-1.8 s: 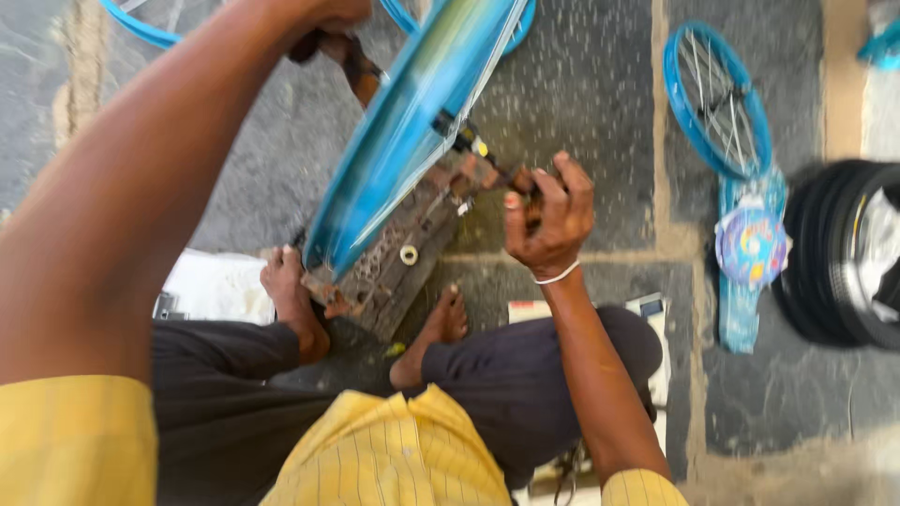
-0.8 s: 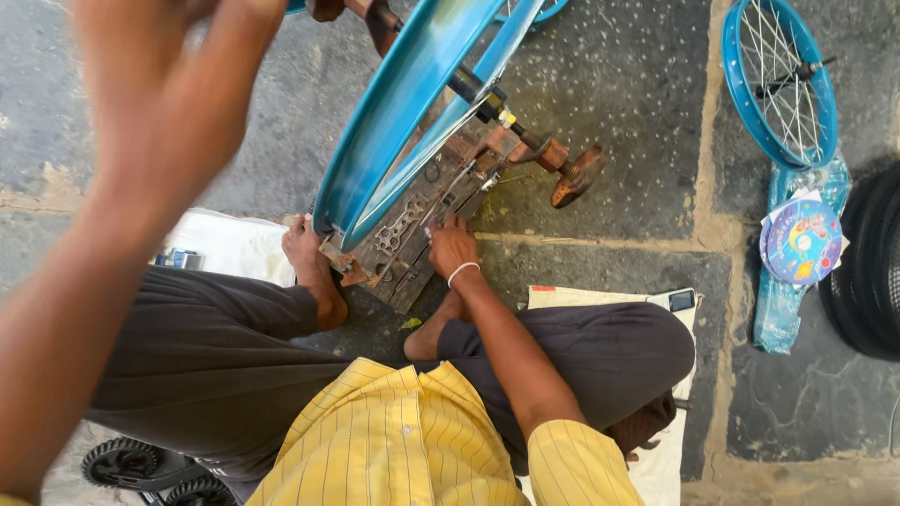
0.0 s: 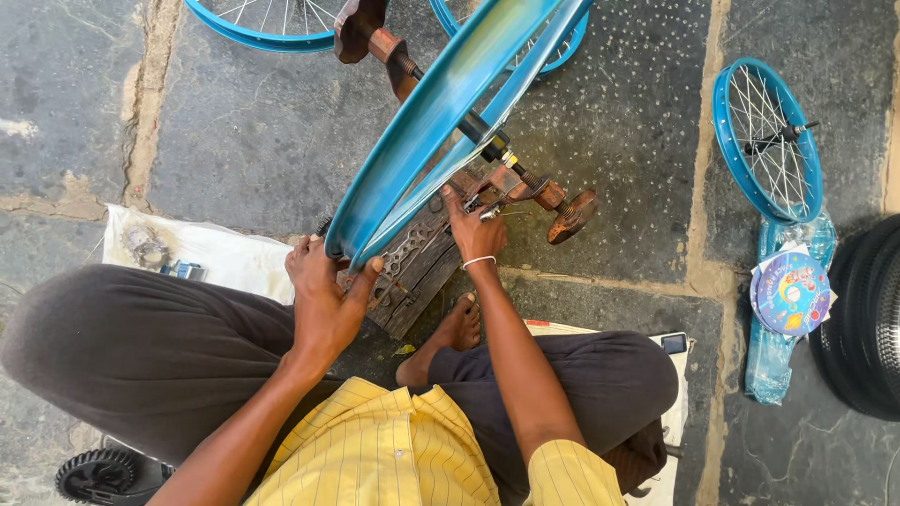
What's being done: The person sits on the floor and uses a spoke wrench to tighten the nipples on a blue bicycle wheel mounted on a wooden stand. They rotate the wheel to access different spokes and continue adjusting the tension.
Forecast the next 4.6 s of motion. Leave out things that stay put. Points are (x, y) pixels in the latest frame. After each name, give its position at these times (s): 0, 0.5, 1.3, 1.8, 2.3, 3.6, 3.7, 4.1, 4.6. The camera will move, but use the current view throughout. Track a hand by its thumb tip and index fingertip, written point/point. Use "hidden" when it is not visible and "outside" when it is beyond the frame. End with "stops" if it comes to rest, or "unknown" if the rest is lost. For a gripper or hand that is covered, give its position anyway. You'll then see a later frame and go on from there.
blue spoked bicycle wheel: (457, 110) (447, 101) (460, 96) (451, 82) (494, 122) (488, 148) (484, 144) (489, 146) (494, 131)
small round metal spoke wrench: hidden hidden hidden hidden (451, 208) (455, 215) (444, 220) (452, 240) (465, 268)
left hand: (377, 262)/(357, 255) (355, 255)/(328, 241) (389, 219)/(351, 174) (344, 256)/(319, 225) (422, 249)/(397, 176) (439, 241)/(406, 164) (437, 247)/(397, 166) (451, 256)/(417, 175) (449, 255)/(432, 177)
right hand: (444, 190)/(487, 208) (439, 185)/(470, 218) (442, 182)/(473, 217) (443, 217)/(470, 235) (429, 223)/(461, 181) (406, 189)/(417, 140) (408, 186)/(424, 144) (445, 222)/(443, 160) (426, 221)/(446, 187)

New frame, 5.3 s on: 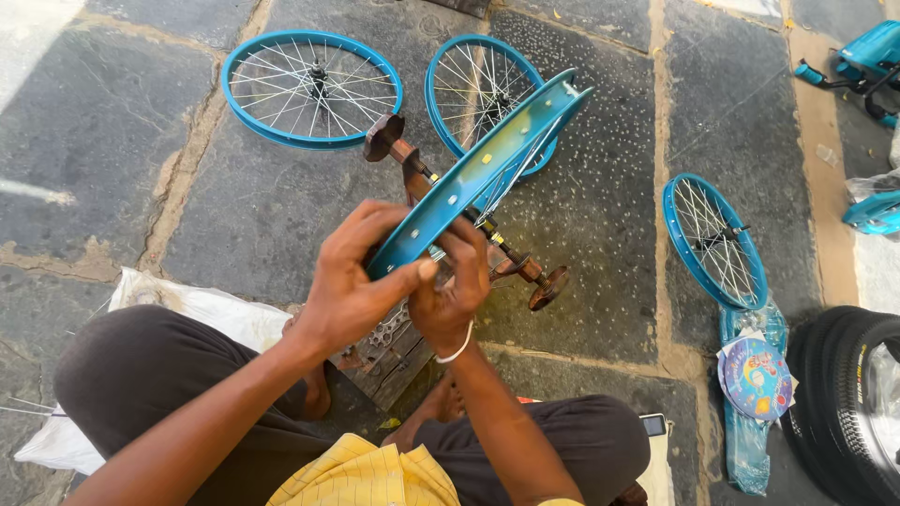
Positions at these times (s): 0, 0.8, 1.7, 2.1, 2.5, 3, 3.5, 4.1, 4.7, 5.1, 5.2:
blue spoked bicycle wheel: (467, 193) (466, 188) (469, 199) (476, 189) (457, 214) (458, 204) (450, 203) (450, 203) (445, 194) (455, 183) (455, 183)
small round metal spoke wrench: (436, 252) (437, 250) (445, 255) (449, 257) (439, 256) (486, 216) hidden hidden hidden hidden hidden
left hand: (429, 272)/(419, 221) (429, 274)/(408, 222) (434, 276)/(414, 221) (435, 265)/(423, 212) (426, 266)/(410, 211) (467, 204)/(450, 140) (313, 268)/(326, 271) (340, 316)/(342, 318) (376, 319)/(359, 314) (366, 269)/(352, 245) (401, 237)/(378, 192)
right hand: (423, 252)/(442, 232) (408, 242)/(432, 221) (421, 244)/(431, 207) (418, 236)/(449, 227) (405, 232)/(432, 216) (475, 232)/(476, 219) (433, 292)/(459, 307) (438, 269)/(459, 304) (436, 268)/(464, 296) (439, 274)/(457, 302) (438, 272)/(468, 291)

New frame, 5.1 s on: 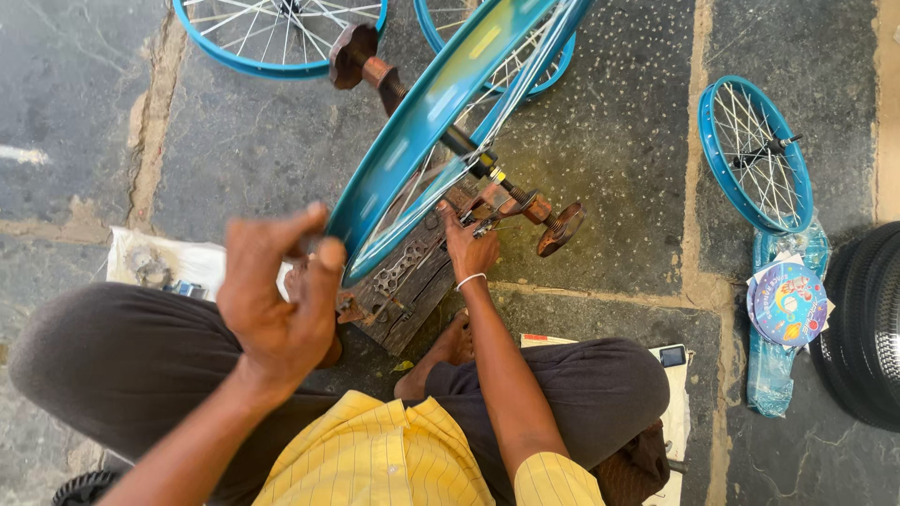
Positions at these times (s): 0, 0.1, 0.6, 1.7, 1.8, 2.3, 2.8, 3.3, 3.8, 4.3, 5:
blue spoked bicycle wheel: (443, 129) (440, 134) (435, 124) (455, 172) (457, 160) (475, 162) (466, 147) (468, 145) (463, 146) (468, 141) (469, 140)
small round metal spoke wrench: hidden hidden hidden (415, 237) (411, 234) (444, 236) (429, 231) (421, 232) (441, 226) (438, 222) (432, 216)
left hand: (340, 245)/(320, 215) (373, 212)/(335, 153) (359, 280)/(336, 260) (409, 261)/(377, 183) (415, 255)/(383, 189) (430, 257)/(414, 186) (374, 284)/(331, 190) (419, 260)/(392, 197) (370, 248)/(364, 222) (393, 215)/(372, 211) (401, 211)/(400, 187)
right hand: (443, 209)/(465, 238) (443, 208)/(477, 225) (436, 199)/(477, 221) (404, 232)/(409, 175) (408, 230)/(405, 166) (414, 231)/(437, 192) (416, 255)/(445, 219) (411, 227)/(406, 153) (423, 256)/(442, 232) (405, 212)/(421, 172) (421, 221)/(426, 192)

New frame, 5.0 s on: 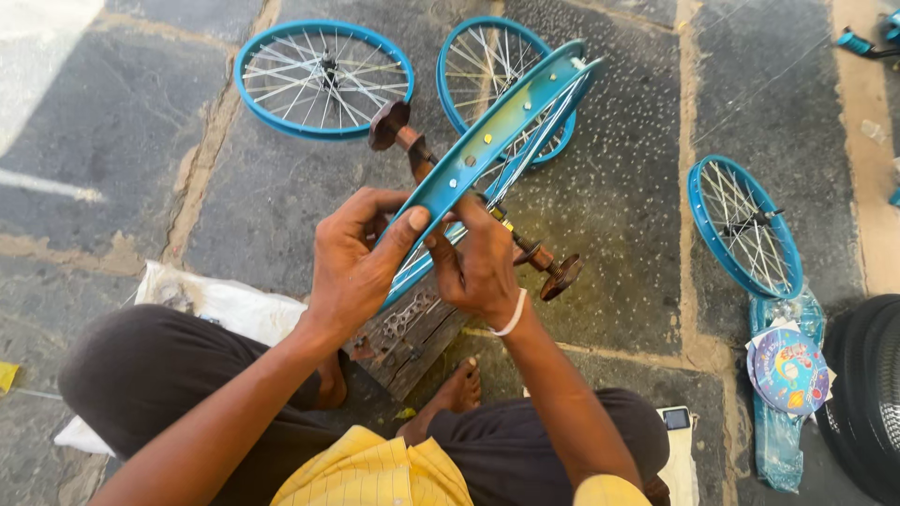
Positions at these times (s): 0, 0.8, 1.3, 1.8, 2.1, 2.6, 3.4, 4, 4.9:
blue spoked bicycle wheel: (478, 171) (482, 175) (481, 174) (463, 182) (454, 177) stops
small round metal spoke wrench: (446, 222) hidden hidden hidden (490, 265) hidden hidden hidden hidden
left hand: (422, 213)/(421, 197) (431, 205)/(441, 193) (425, 209)/(417, 200) (425, 189)/(417, 166) (312, 213)/(359, 225) (321, 266)/(325, 268) (388, 306)/(371, 296) (376, 272)/(354, 248) (375, 298)/(360, 289)
right hand: (436, 227)/(442, 201) (429, 224)/(448, 202) (424, 222)/(432, 188) (424, 211)/(441, 196) (477, 266)/(468, 263) (452, 254)/(485, 278) (451, 255)/(494, 265) (452, 257)/(496, 260) (451, 258)/(491, 266)

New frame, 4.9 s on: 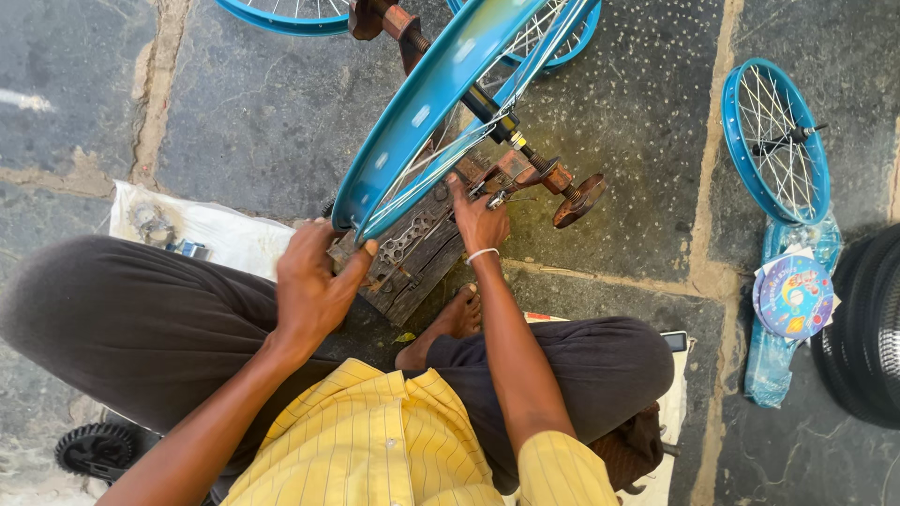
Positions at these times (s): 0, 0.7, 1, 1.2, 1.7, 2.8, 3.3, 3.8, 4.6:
blue spoked bicycle wheel: (457, 87) (491, 104) (503, 80) (500, 79) (506, 72) (629, 118) (629, 118) (629, 118) (473, 160)
small round metal spoke wrench: hidden hidden hidden (465, 154) (489, 129) outside hidden hidden (11, 337)
left hand: (367, 244)/(349, 232) (442, 201)/(409, 110) (450, 184)/(421, 116) (451, 189)/(425, 114) (424, 152)/(424, 126) (247, 11)/(208, 0) unknown
right hand: (454, 183)/(497, 191) (445, 174)/(449, 112) (439, 165)/(446, 98) (421, 138)/(459, 117) (477, 154)/(486, 134) (558, 199)/(582, 173) (561, 128)/(598, 89) (571, 114)/(621, 64) (488, 231)/(542, 152)

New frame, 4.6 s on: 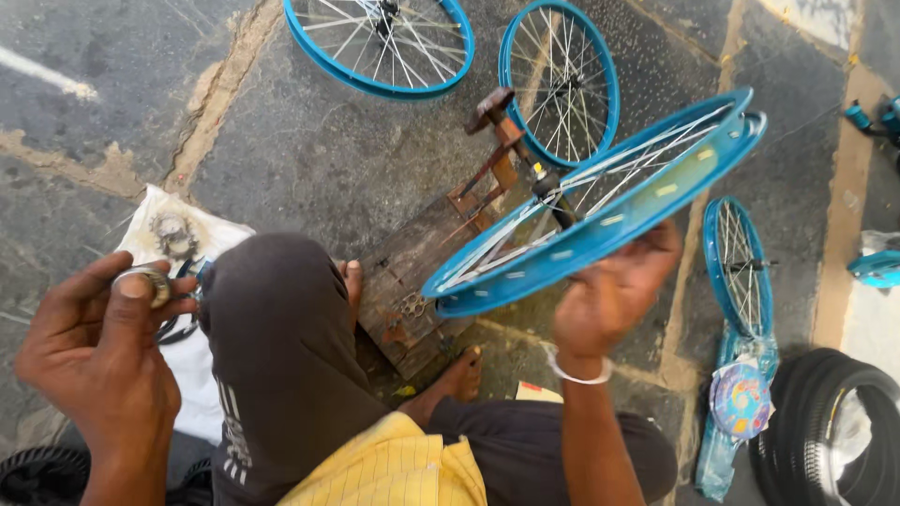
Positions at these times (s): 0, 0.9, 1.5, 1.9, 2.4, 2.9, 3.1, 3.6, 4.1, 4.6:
blue spoked bicycle wheel: (584, 208) (558, 200) (558, 200) (558, 200) (558, 200) (482, 189) (473, 176) (583, 173) (638, 185) (633, 194)
small round metal spoke wrench: (142, 287) (470, 360) (521, 356) (515, 332) (461, 296) (443, 290) (462, 293) (509, 244) (571, 267) hidden
left hand: (147, 281)/(143, 267) (315, 191)/(335, 193) (468, 164)/(462, 161) (480, 175)/(472, 172) (477, 170)/(472, 167) (474, 171)/(466, 169) (452, 187)/(445, 181) (482, 296)/(467, 227) (567, 270)/(573, 216) (572, 272)/(574, 225)
right hand: (581, 265)/(643, 214) (458, 379)/(463, 361) (496, 371)/(504, 359) (489, 345)/(504, 331) (416, 302)/(447, 296) (419, 281)/(435, 285) (432, 297)/(446, 282) (486, 251)/(510, 224) (562, 245)/(588, 230) (549, 256)/(571, 246)

